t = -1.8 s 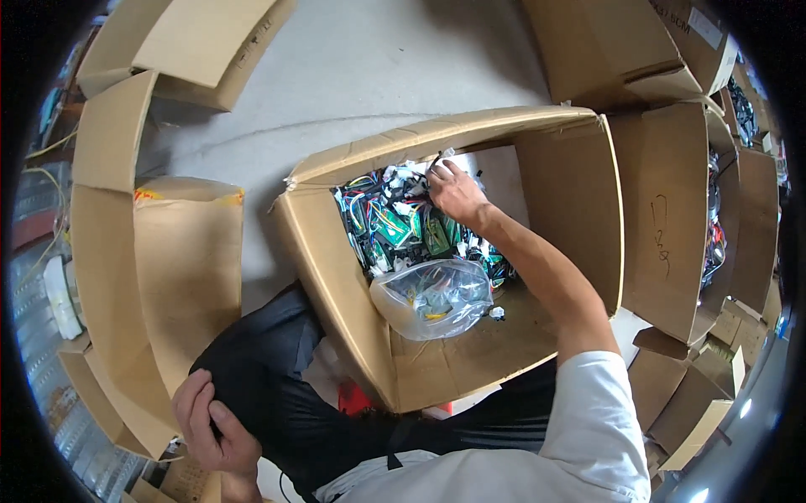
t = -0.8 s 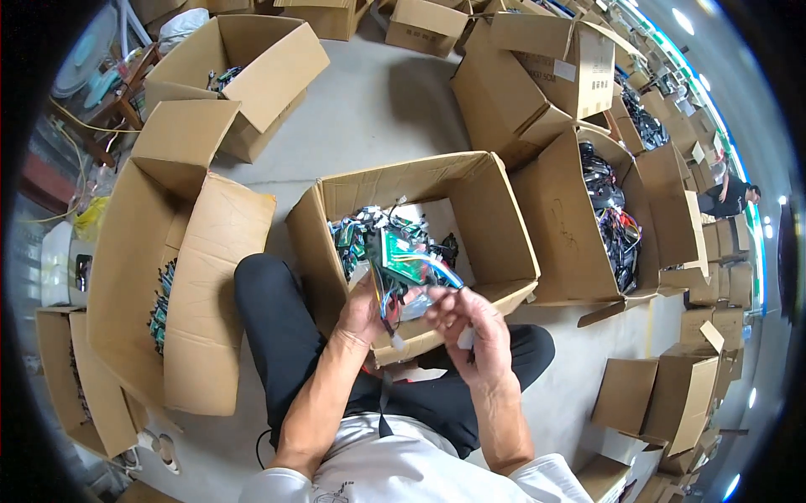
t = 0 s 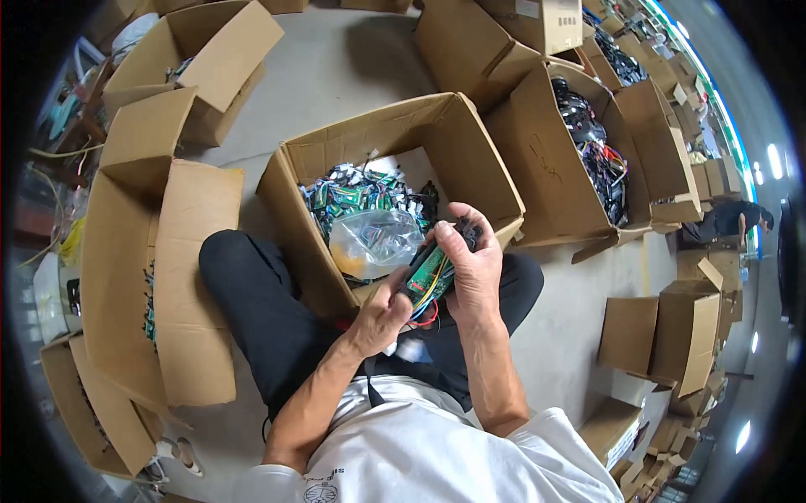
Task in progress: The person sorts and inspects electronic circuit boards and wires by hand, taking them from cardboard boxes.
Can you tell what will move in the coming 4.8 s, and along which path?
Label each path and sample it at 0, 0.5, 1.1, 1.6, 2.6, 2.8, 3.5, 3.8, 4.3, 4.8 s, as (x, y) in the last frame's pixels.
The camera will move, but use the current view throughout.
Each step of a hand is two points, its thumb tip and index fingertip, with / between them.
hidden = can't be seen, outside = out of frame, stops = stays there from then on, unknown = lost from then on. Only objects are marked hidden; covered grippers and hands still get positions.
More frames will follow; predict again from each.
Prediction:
green circuit board module with wires: (432, 272) (441, 302) (332, 247) (333, 255) (380, 318) (383, 291) (384, 269) (364, 267) (379, 282) (117, 279)
yellow rubber band: hidden hidden hidden hidden hidden (424, 284) (386, 320) (414, 304) hidden hidden
left hand: (407, 298)/(426, 277) (433, 317)/(431, 297) (328, 253)/(337, 254) (331, 261)/(334, 258) (361, 334)/(390, 321) (361, 312)/(373, 302) (369, 289)/(368, 296) (342, 287)/(368, 285) (364, 305)/(346, 295) (135, 311)/(143, 311)
right hand: (441, 226)/(450, 212) (437, 273)/(455, 249) (440, 179)/(442, 181) (435, 177)/(437, 180) (395, 311)/(393, 313) (450, 273)/(441, 279) (416, 395)/(403, 349) (501, 289)/(460, 280) (478, 381)/(426, 255) (372, 275)/(363, 238)

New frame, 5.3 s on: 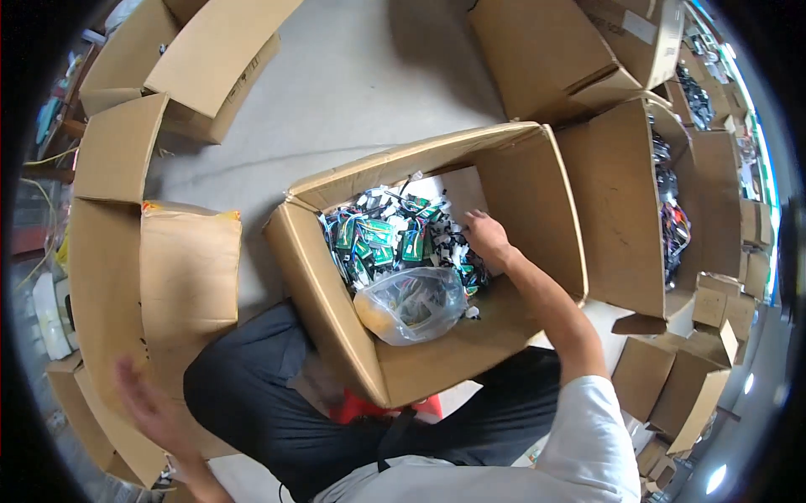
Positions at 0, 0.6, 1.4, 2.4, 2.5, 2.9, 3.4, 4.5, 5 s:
green circuit board module with wires: hidden (460, 206) (403, 406) (459, 410) (456, 398) (402, 347) (401, 344) (430, 444) (437, 439)
left hand: (136, 377)/(119, 362) (204, 383)/(200, 364) (364, 425)/(412, 345) (459, 468)/(423, 386) (455, 445)/(424, 374) (398, 360)/(401, 345) (385, 360)/(393, 345) (398, 467)/(426, 441) (422, 450)/(409, 430)
right hand: (467, 233)/(464, 223) (481, 219)/(486, 208) (499, 445)/(475, 457) (481, 376)/(485, 358) (476, 366)/(479, 349) (466, 212)/(468, 213) (453, 208)/(452, 208) (442, 440)/(438, 439) (533, 478)/(502, 444)

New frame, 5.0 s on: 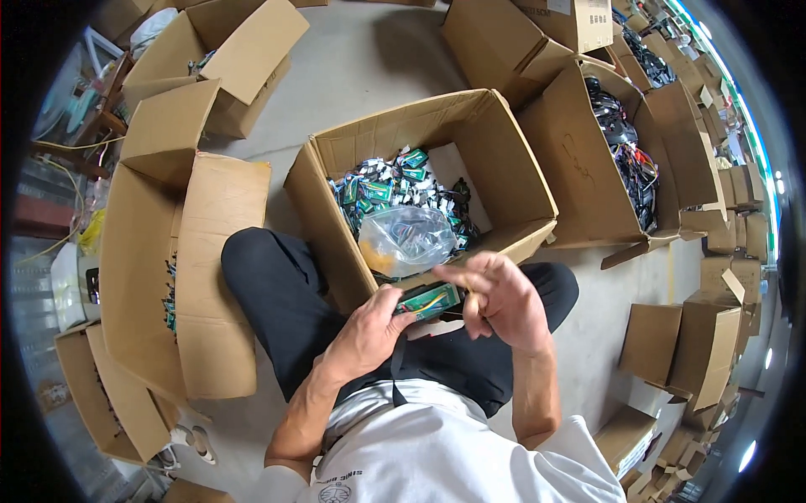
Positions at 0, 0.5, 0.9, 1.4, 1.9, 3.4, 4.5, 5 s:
green circuit board module with wires: (428, 302) (375, 251) (396, 253) (411, 273) (104, 360) hidden hidden hidden
green circuit board module with wires: hidden hidden hidden hidden hidden (357, 173) (415, 216) (502, 287)
yellow rubber band: (469, 297) (412, 300) (434, 286) hidden hidden hidden hidden hidden
left hand: (414, 314)/(402, 294) (357, 270)/(383, 265) (366, 267)/(390, 263) (382, 281)/(372, 270) (128, 352)/(139, 342) (329, 153)/(343, 150) (390, 200)/(402, 189) (482, 313)/(488, 289)
right hand: (515, 289)/(475, 256) (448, 339)/(454, 318) (533, 259)/(470, 238) (489, 363)/(445, 257) (452, 226)/(450, 223) (397, 226)/(385, 207) (471, 257)/(464, 247) (504, 256)/(520, 186)

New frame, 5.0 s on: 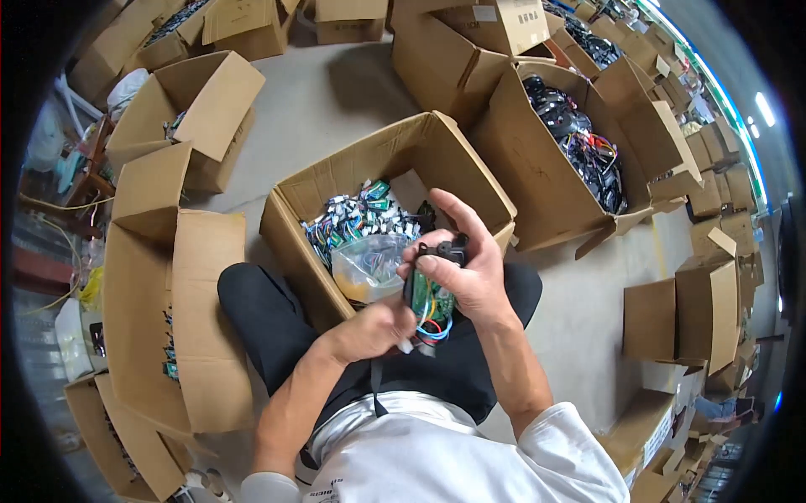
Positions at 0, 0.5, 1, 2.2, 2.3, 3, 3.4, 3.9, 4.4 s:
green circuit board module with wires: (435, 289) (433, 294) (408, 281) (309, 293) (308, 292) (365, 308) (400, 320) (372, 271) (372, 294)
yellow rubber band: hidden hidden hidden hidden hidden (395, 305) (445, 297) (397, 306) (430, 307)
left hand: (414, 314)/(433, 295) (400, 302)/(432, 297) (417, 312)/(404, 309) (306, 302)/(321, 296) (301, 303)/(316, 295) (353, 315)/(373, 314) (386, 330)/(371, 300) (356, 288)/(365, 286) (349, 299)/(367, 297)
right hand: (422, 260)/(434, 197) (419, 268)/(437, 208) (408, 247)/(426, 220) (383, 276)/(387, 276) (382, 275)/(385, 275) (408, 295)/(404, 306) (526, 287)/(431, 284) (417, 335)/(417, 321) (532, 256)/(457, 235)

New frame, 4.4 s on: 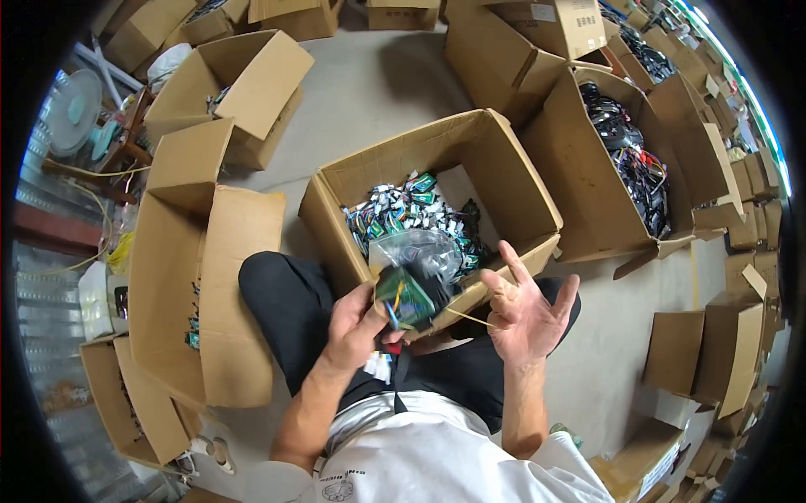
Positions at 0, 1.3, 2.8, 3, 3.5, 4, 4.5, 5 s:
green circuit board module with wires: hidden hidden (400, 249) (387, 281) (463, 299) (433, 305) (333, 265) (371, 261)
left hand: (383, 299)/(402, 297) (187, 288)/(177, 283) (353, 276)/(364, 273) (385, 281)/(393, 275) (428, 326)/(447, 306) (431, 328)/(428, 320) (328, 274)/(341, 274) (363, 277)/(376, 271)
right hand: (576, 275)/(503, 243) (463, 212)/(468, 212) (442, 284)/(441, 271) (407, 346)/(403, 328) (475, 259)/(491, 238) (426, 277)/(454, 249) (411, 279)/(411, 282) (402, 272)/(409, 277)

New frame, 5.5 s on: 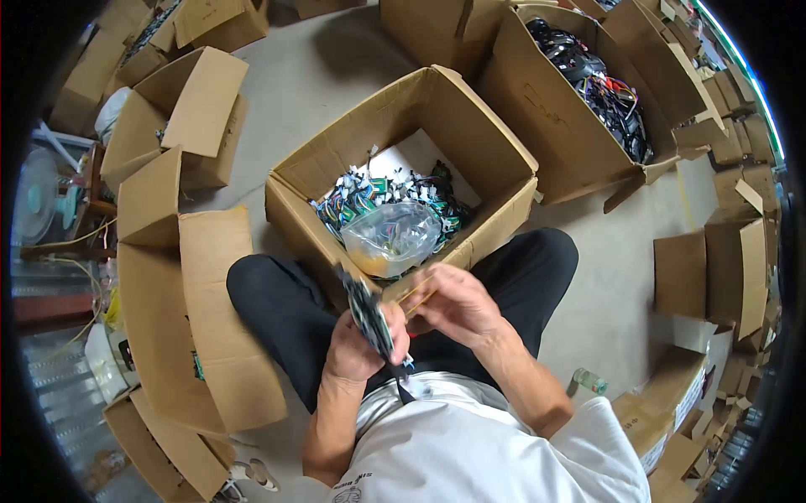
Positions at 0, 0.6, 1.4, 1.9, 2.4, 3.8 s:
green circuit board module with wires: (366, 312) (351, 280) (367, 268) (291, 267) hidden hidden
yellow rubber band: (413, 294) (402, 301) (417, 289) (290, 260) hidden hidden
left hand: (348, 340)/(390, 328) (334, 304)/(361, 284) (350, 290)/(377, 274) (267, 304)/(268, 300) (181, 360)/(181, 364) (307, 206)/(333, 201)
right hand: (439, 273)/(435, 286) (468, 291)/(422, 294) (530, 243)/(470, 230) (427, 403)/(364, 302) (438, 186)/(440, 182) (455, 188)/(458, 183)

